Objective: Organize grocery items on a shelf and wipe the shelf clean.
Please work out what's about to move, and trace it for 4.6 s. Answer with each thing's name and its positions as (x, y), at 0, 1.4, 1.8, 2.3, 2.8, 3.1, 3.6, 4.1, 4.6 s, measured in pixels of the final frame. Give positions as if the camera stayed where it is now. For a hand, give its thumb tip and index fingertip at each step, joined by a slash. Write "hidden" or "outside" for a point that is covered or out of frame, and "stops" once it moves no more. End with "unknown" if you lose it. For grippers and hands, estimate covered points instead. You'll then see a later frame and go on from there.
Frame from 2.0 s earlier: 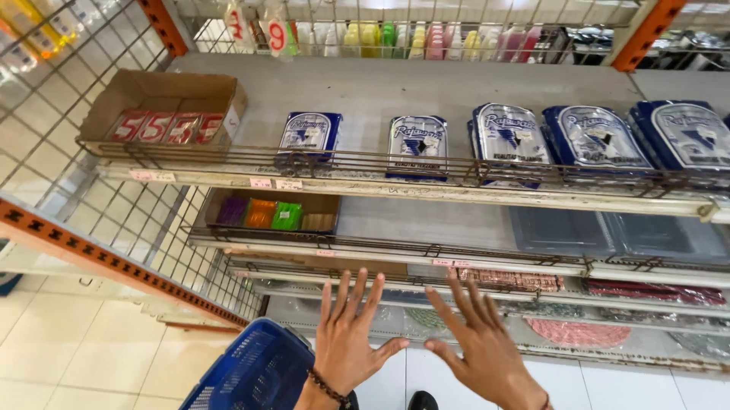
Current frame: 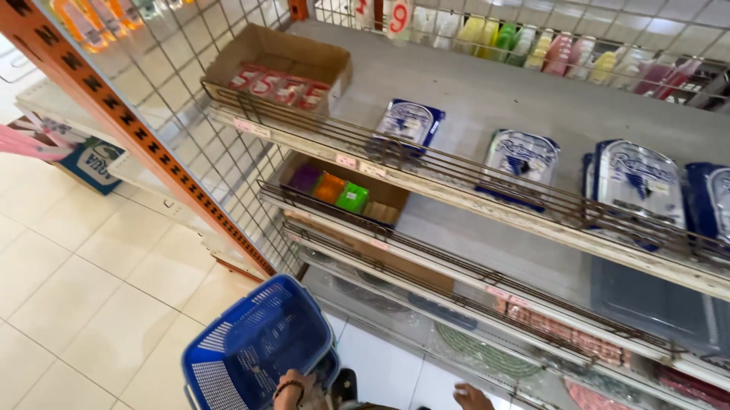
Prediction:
open brown cardboard box: (279, 75) (282, 67) (262, 36) (232, 85) (299, 292) (304, 332) (288, 321) (279, 321) (258, 338)
red number 5 candle packs: (277, 87) (281, 77) (268, 57) (255, 119) (307, 304) (314, 342) (301, 330) (295, 331) (281, 348)
blue plastic shopping basket: (260, 347) (207, 348) (207, 348) (207, 348) (207, 348) (207, 348) (210, 344) (225, 338) (225, 334)
left hand: (313, 371)/(297, 377) (223, 49)/(226, 69) (201, 38)/(206, 60) (166, 144)/(164, 139) (246, 342)/(240, 330) (265, 374)/(259, 366) (280, 390)/(263, 383) (284, 399)/(270, 385) (287, 406)/(269, 388)
right hand: (451, 391)/(453, 385) (305, 89)/(319, 98) (314, 92)/(321, 87) (329, 159)/(337, 123) (358, 323)/(358, 286) (349, 355)/(352, 324) (315, 334)/(316, 325) (291, 335)/(304, 313) (266, 373)/(271, 336)

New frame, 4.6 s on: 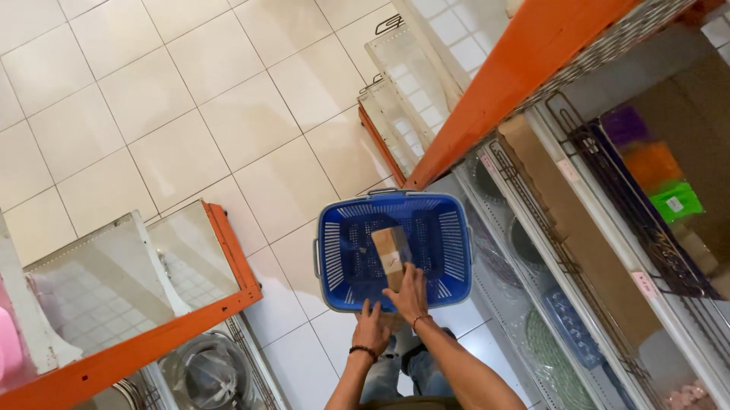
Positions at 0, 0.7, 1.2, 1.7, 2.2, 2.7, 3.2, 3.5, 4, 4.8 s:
open brown cardboard box: (394, 255) (378, 264) (387, 250) (391, 265) (380, 258) (438, 253) (427, 260) (423, 271) stops
red number 5 candle packs: (392, 267) (362, 278) stops
blue plastic shopping basket: (394, 251) (399, 255) (394, 253) (396, 262) (392, 258) (387, 260) (381, 260) (379, 267) stops
left hand: (387, 331)/(377, 303) (398, 334)/(377, 300) (388, 333)/(377, 302) (388, 322)/(382, 309) (389, 323)/(384, 306) (389, 324)/(382, 309) (390, 326)/(388, 305) (428, 309)/(423, 290) outside outside
right hand: (385, 291)/(407, 262) (371, 293)/(393, 259) (392, 290)/(415, 255) (428, 309)/(411, 280) (414, 306)/(411, 276) (458, 285)/(483, 267) (455, 296)/(478, 274) (524, 307)/(541, 284) outside outside

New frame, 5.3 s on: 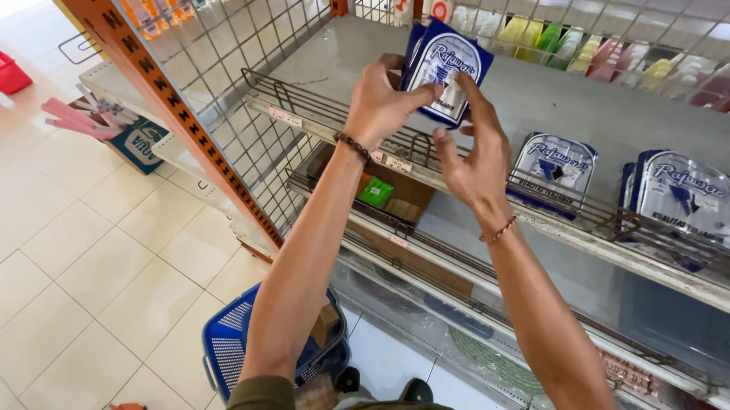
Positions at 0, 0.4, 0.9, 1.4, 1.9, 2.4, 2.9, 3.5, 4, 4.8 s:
open brown cardboard box: (326, 323) (326, 323) (326, 323) (326, 323) (326, 323) (326, 323) (310, 329) (306, 320) stops
small blue-and-white Rajawali packs: (445, 75) (358, 188) (265, 303) (276, 321) (280, 312) (293, 328) (282, 333) stops
left hand: (438, 94)/(416, 82) (350, 208)/(319, 170) (259, 308)/(244, 305) (276, 317)/(267, 325) (288, 306)/(271, 319) (280, 324)/(272, 327) (306, 289)/(289, 281) (308, 317)/(293, 309) (327, 236)/(325, 222) (601, 187)/(549, 149)
right hand: (440, 125)/(467, 71) (361, 238)/(373, 195) (302, 304)/(306, 279) (332, 336)/(340, 311) (374, 380)/(383, 359) (397, 373)/(407, 350) (487, 312)/(502, 286) (467, 345)/(476, 315) (606, 338)/(623, 313) (685, 204)/outside

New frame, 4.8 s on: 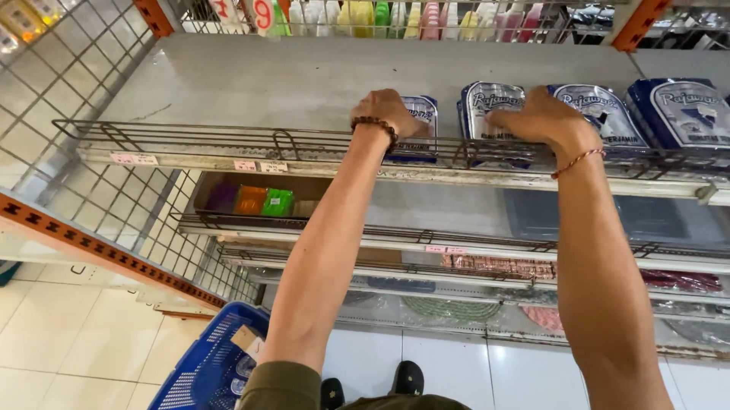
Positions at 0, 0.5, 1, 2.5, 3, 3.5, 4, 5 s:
blue-and-white Rajawali packs: (413, 125) (411, 93) (392, 70) (227, 395) (226, 387) (220, 399) stops
blue-and-white Rajawali packs: (494, 117) (481, 107) (541, 66) (245, 397) (244, 378) (240, 394) (244, 399) (244, 399)
left hand: (433, 129)/(390, 110) (421, 116)/(383, 64) (408, 74)/(321, 30) (216, 397)/(206, 401) (209, 383)/(221, 371) (223, 392)/(245, 393) (248, 360)/(268, 359) (249, 332)/(242, 349)
right hand: (491, 122)/(541, 99) (474, 118)/(499, 113) (542, 89)/(576, 41) (238, 383)/(243, 369) (333, 374)/(336, 374) (355, 380)/(360, 379) (357, 386)/(360, 381) (380, 385)/(381, 377)

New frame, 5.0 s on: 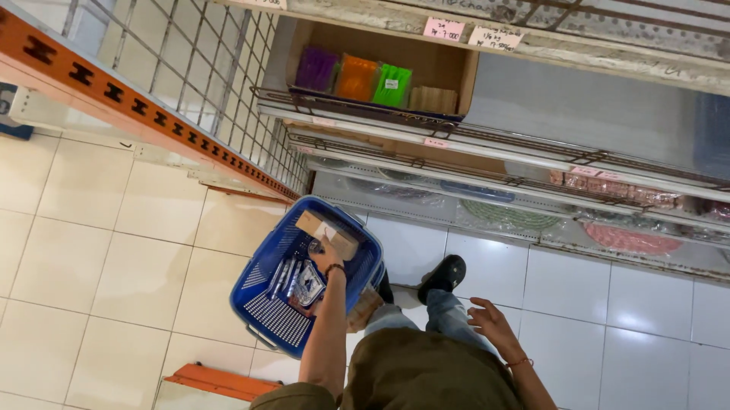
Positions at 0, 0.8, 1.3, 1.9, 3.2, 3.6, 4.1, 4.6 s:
large blue-and-white Rajawali packs: outside outside outside outside outside outside (565, 215) (325, 299)
large blue-and-white Rajawali packs: outside outside outside outside outside hidden outside (354, 272)
left hand: (324, 234)/(314, 248) (534, 228)/(507, 191) outside outside outside outside (600, 270)/(568, 202) (329, 318)/(328, 297)
right hand: (473, 310)/(470, 300) (628, 267)/(634, 246) outside outside outside outside outside (361, 296)/(361, 251)

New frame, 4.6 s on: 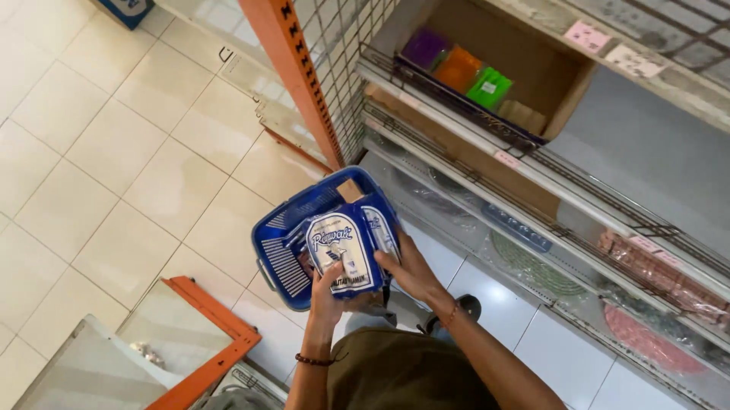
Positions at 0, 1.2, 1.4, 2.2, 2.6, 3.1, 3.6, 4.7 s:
large blue-and-white Rajawali packs: (340, 252) (321, 245) (318, 242) (322, 267) (340, 270) hidden hidden hidden
large blue-and-white Rajawali packs: (378, 231) (336, 252) (334, 249) (359, 250) (359, 250) (359, 250) hidden hidden
left hand: (339, 265)/(343, 250) (322, 243)/(333, 247) (318, 241)/(332, 251) (344, 258)/(333, 251) (369, 256)/(345, 248) (562, 309)/(547, 279) outside outside
right hand: (377, 252)/(388, 220) (339, 240)/(350, 236) (338, 251)/(349, 247) (453, 314)/(455, 305) (504, 342)/(503, 329) outside/(628, 406) outside outside

